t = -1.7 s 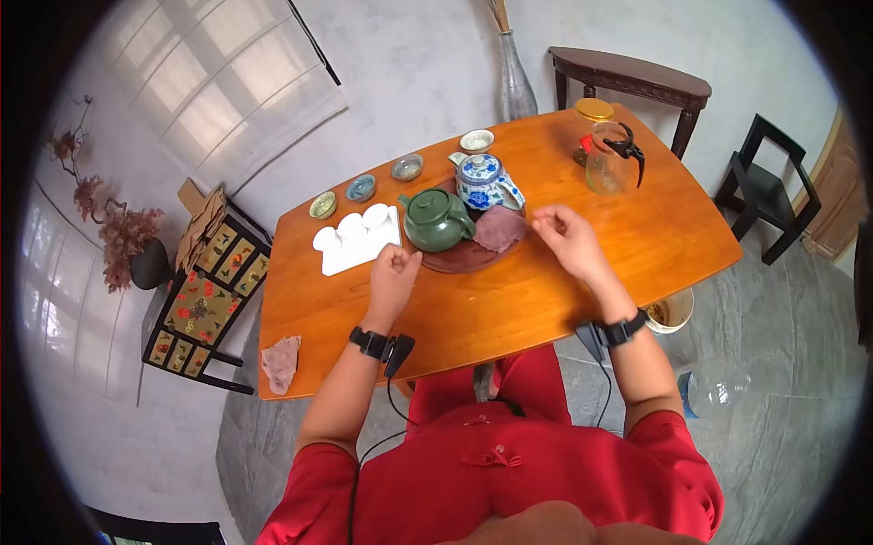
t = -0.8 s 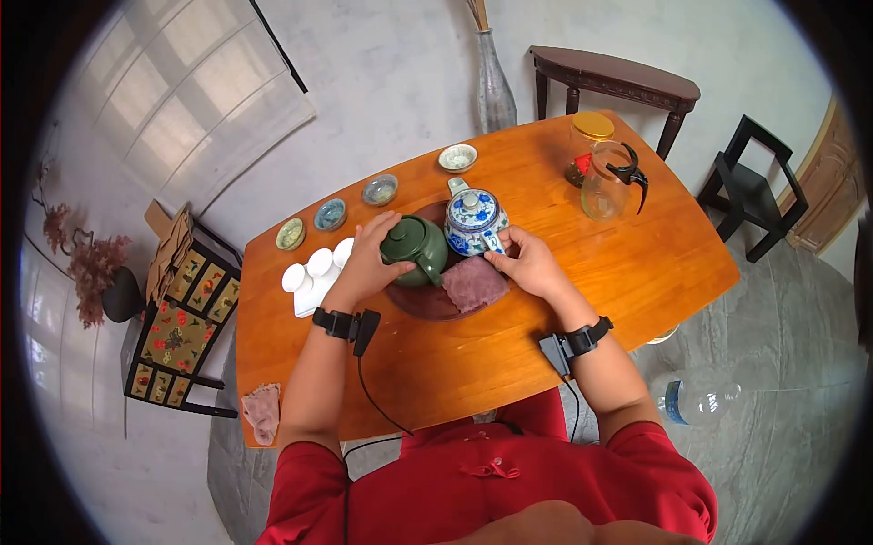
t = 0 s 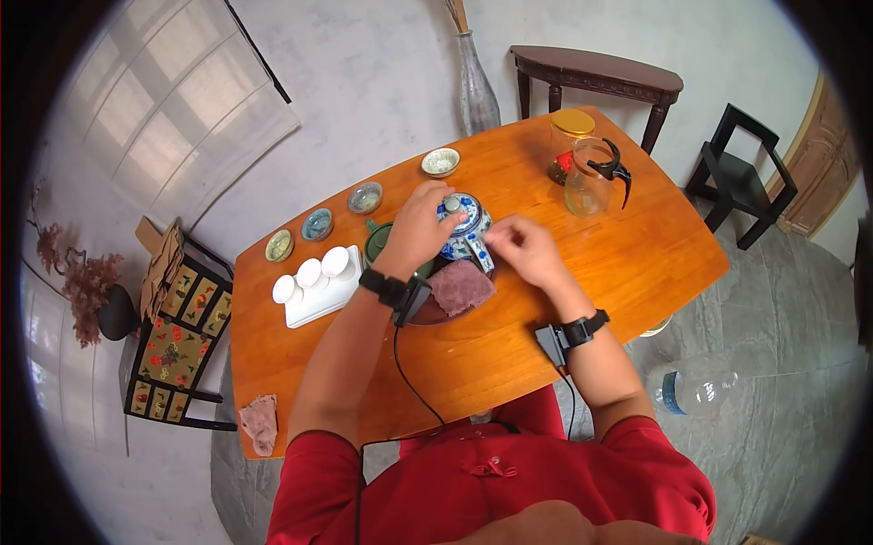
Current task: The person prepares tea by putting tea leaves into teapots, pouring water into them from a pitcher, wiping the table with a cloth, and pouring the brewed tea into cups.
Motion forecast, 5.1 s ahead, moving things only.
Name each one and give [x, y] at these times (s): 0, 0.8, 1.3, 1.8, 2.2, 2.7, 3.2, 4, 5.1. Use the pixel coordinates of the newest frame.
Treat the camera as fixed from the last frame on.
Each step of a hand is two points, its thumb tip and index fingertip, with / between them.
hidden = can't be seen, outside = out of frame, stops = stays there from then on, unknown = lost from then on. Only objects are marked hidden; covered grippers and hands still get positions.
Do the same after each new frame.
clear tea leaf jar with red label: [565, 154] [565, 154] [543, 159] [536, 244] [538, 236] [538, 236] [538, 236] [476, 384] [410, 467]
gold jar lid: [573, 123] [573, 123] [548, 120] [543, 197] [555, 199] [555, 199] [555, 199] [479, 388] [391, 524]
green teapot lid: [381, 241] [381, 241] [381, 241] [381, 241] [385, 246] [360, 267] [413, 309] stops
blue and white teapot lid: [457, 211] [453, 212] [453, 212] [453, 212] [454, 212] [463, 220] [457, 290] stops
left hand: [458, 213]/[451, 191] [465, 372]/[472, 366] [440, 361]/[442, 355] [377, 297]/[375, 286] [386, 246]/[376, 235] [359, 276]/[348, 263] [419, 313]/[404, 300] [496, 428]/[433, 353] [396, 511]/[432, 471]
right hand: [488, 241]/[499, 237] [586, 146]/[611, 107] [537, 132]/[547, 106] [509, 208]/[515, 163] [446, 215]/[453, 200] [460, 215]/[468, 208] [458, 296]/[459, 280] [451, 406]/[450, 353] outside/[336, 524]

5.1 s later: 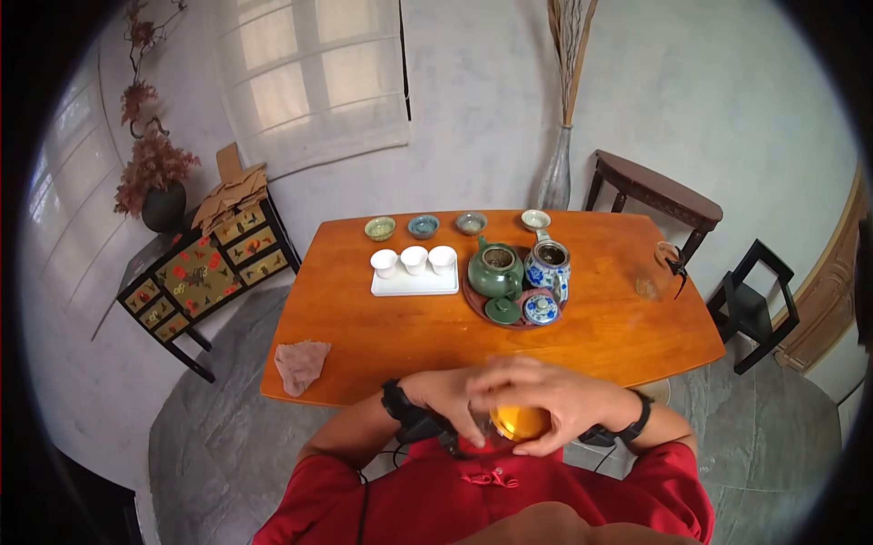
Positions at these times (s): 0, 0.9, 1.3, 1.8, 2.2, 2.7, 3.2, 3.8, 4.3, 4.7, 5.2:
clear tea leaf jar with red label: [488, 416] [487, 364] [496, 351] [492, 329] [498, 325] [496, 320] [489, 324] [507, 319] [487, 319] [490, 324] [492, 306]
gold jar lid: [520, 417] [580, 328] [565, 350] [577, 352] stops
left hand: [475, 446]/[523, 409] [486, 393]/[505, 334] [501, 380]/[502, 317] [504, 343]/[522, 311] [512, 327]/[527, 302] [520, 322]/[531, 303] [520, 320]/[525, 302] [511, 342]/[503, 287] [489, 341]/[489, 288] [488, 347]/[494, 298] [497, 332]/[482, 280]
right hand: [517, 452]/[479, 406] [562, 340]/[564, 313] [559, 338]/[558, 325] [541, 312]/[519, 306] [548, 308]/[529, 300] [543, 310]/[524, 300] [533, 308]/[519, 296] [544, 300]/[537, 298] [503, 330]/[505, 324] [505, 342]/[499, 339] [511, 278]/[510, 279]

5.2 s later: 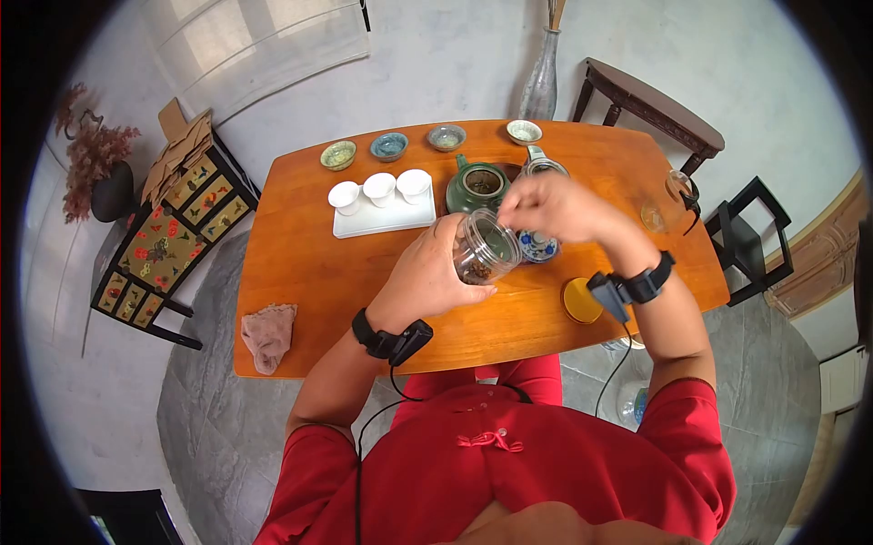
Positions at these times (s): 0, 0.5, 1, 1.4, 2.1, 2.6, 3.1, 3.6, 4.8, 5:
clear tea leaf jar with red label: [480, 251] [476, 258] [471, 260] [477, 259] [465, 250] [464, 256] [478, 279] [480, 286] [494, 286] [506, 290]
gold jar lid: [584, 298] [584, 298] [584, 298] [584, 298] [584, 298] [584, 298] [584, 298] [584, 298] [579, 298] [587, 268]
left hand: [489, 289]/[466, 220] [485, 295]/[464, 226] [479, 298]/[457, 226] [486, 298]/[465, 227] [475, 288]/[449, 222] [475, 297]/[450, 224] [485, 322]/[469, 250] [487, 329]/[473, 254] [496, 326]/[486, 251] [505, 331]/[498, 255]
right hand: [506, 219]/[504, 219] [554, 165]/[562, 163] [490, 174]/[494, 171] [548, 164]/[555, 162] [470, 160]/[460, 155] [516, 158]/[518, 147] [540, 252]/[538, 230] [550, 231]/[549, 213] [566, 309]/[575, 278] [579, 291]/[577, 253]

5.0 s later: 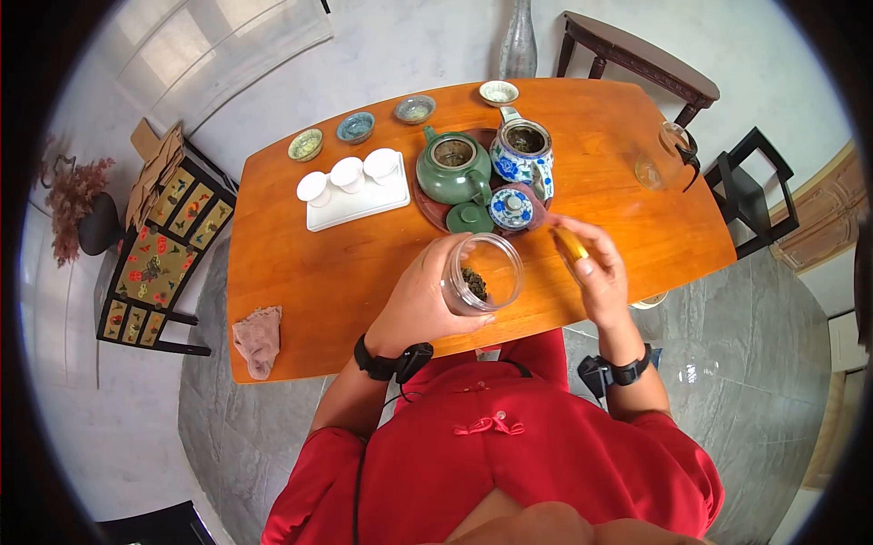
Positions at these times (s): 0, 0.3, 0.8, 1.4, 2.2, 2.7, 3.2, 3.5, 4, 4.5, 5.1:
clear tea leaf jar with red label: [479, 277] [474, 309] [471, 282] [486, 289] [517, 298] [615, 115] [607, 115] [613, 108] stops
gold jar lid: [570, 244] [492, 304] [488, 278] [514, 290] [538, 293] [623, 82] stops
left hand: [485, 319]/[469, 236] [489, 346]/[496, 270] [503, 300]/[480, 246] [520, 318]/[498, 252] [534, 338]/[521, 250] [541, 301]/[529, 305] [537, 295]/[523, 301] [523, 287]/[506, 296] [465, 232]/[453, 249] stops
right hand: [563, 270]/[559, 226] [484, 334]/[459, 302] [465, 306]/[454, 270] [481, 320]/[483, 264] [520, 326]/[514, 274] [612, 82]/[624, 62] [602, 80]/[620, 65] [563, 120]/[567, 116] [514, 211]/[511, 199] [552, 176]/[554, 174] [701, 161]/[717, 167]

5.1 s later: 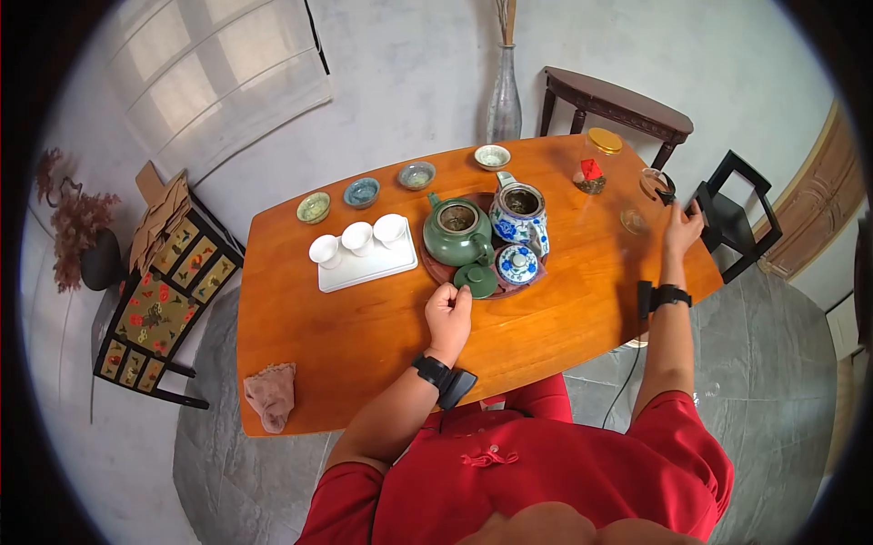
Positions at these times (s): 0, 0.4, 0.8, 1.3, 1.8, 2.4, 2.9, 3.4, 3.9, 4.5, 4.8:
blue and white teapot lid: [517, 263] [517, 263] [517, 263] [517, 263] [522, 263] [513, 190] [510, 194] [510, 195] [511, 196] [517, 188] [530, 193]
glass pitcher with black handle: [645, 202] [642, 203] [602, 195] [572, 206] [582, 204] [574, 198] [569, 186] [569, 174] [570, 168] [575, 187] [600, 186]
right hand: [679, 199]/[694, 201] [671, 195]/[665, 198] [632, 164]/[626, 170] [598, 168]/[593, 178] [602, 168]/[596, 177] [574, 161]/[575, 168] [535, 157]/[546, 157] [527, 158]/[538, 158] [518, 159]/[529, 157] [566, 148]/[572, 153] [621, 151]/[617, 165]

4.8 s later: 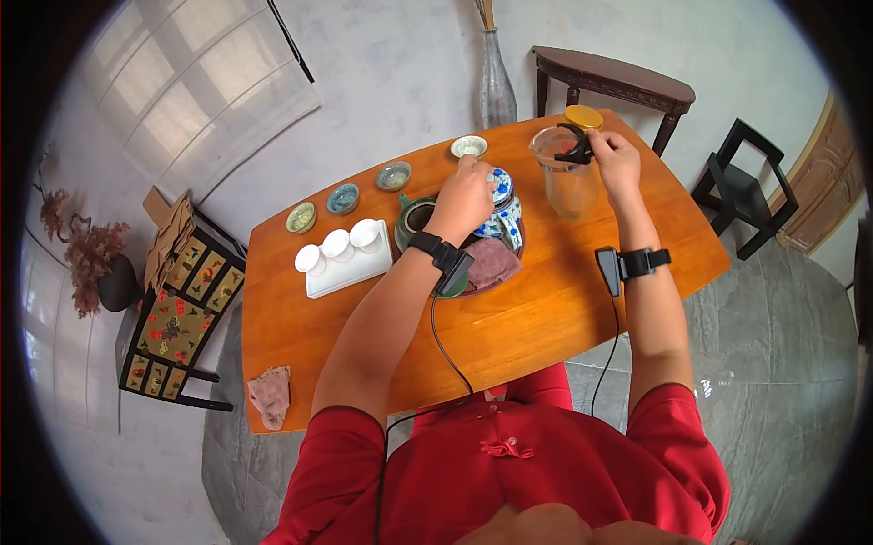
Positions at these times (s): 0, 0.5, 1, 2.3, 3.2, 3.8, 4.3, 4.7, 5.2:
green teapot lid: [453, 279] [453, 279] [453, 279] [386, 241] [400, 222] [398, 221] [402, 211] [420, 216] [427, 217]
glass pitcher with black handle: [566, 170] [574, 199] [566, 212] [453, 222] [447, 211] [445, 199] [448, 198] [497, 195] [596, 195]
left hand: [492, 184]/[488, 174] [489, 188]/[487, 186] [490, 191]/[488, 186] [379, 245]/[377, 228] [396, 221]/[390, 210] [398, 222]/[393, 210] [402, 212]/[397, 201] [420, 212]/[415, 198] [429, 216]/[428, 203]
right hand: [589, 128]/[587, 144] [611, 167]/[605, 176] [611, 185]/[602, 191] [432, 185]/[450, 170] [412, 209]/[419, 186] [409, 206]/[416, 190] [410, 199]/[414, 176] [495, 174]/[502, 155] [625, 175]/[626, 162]

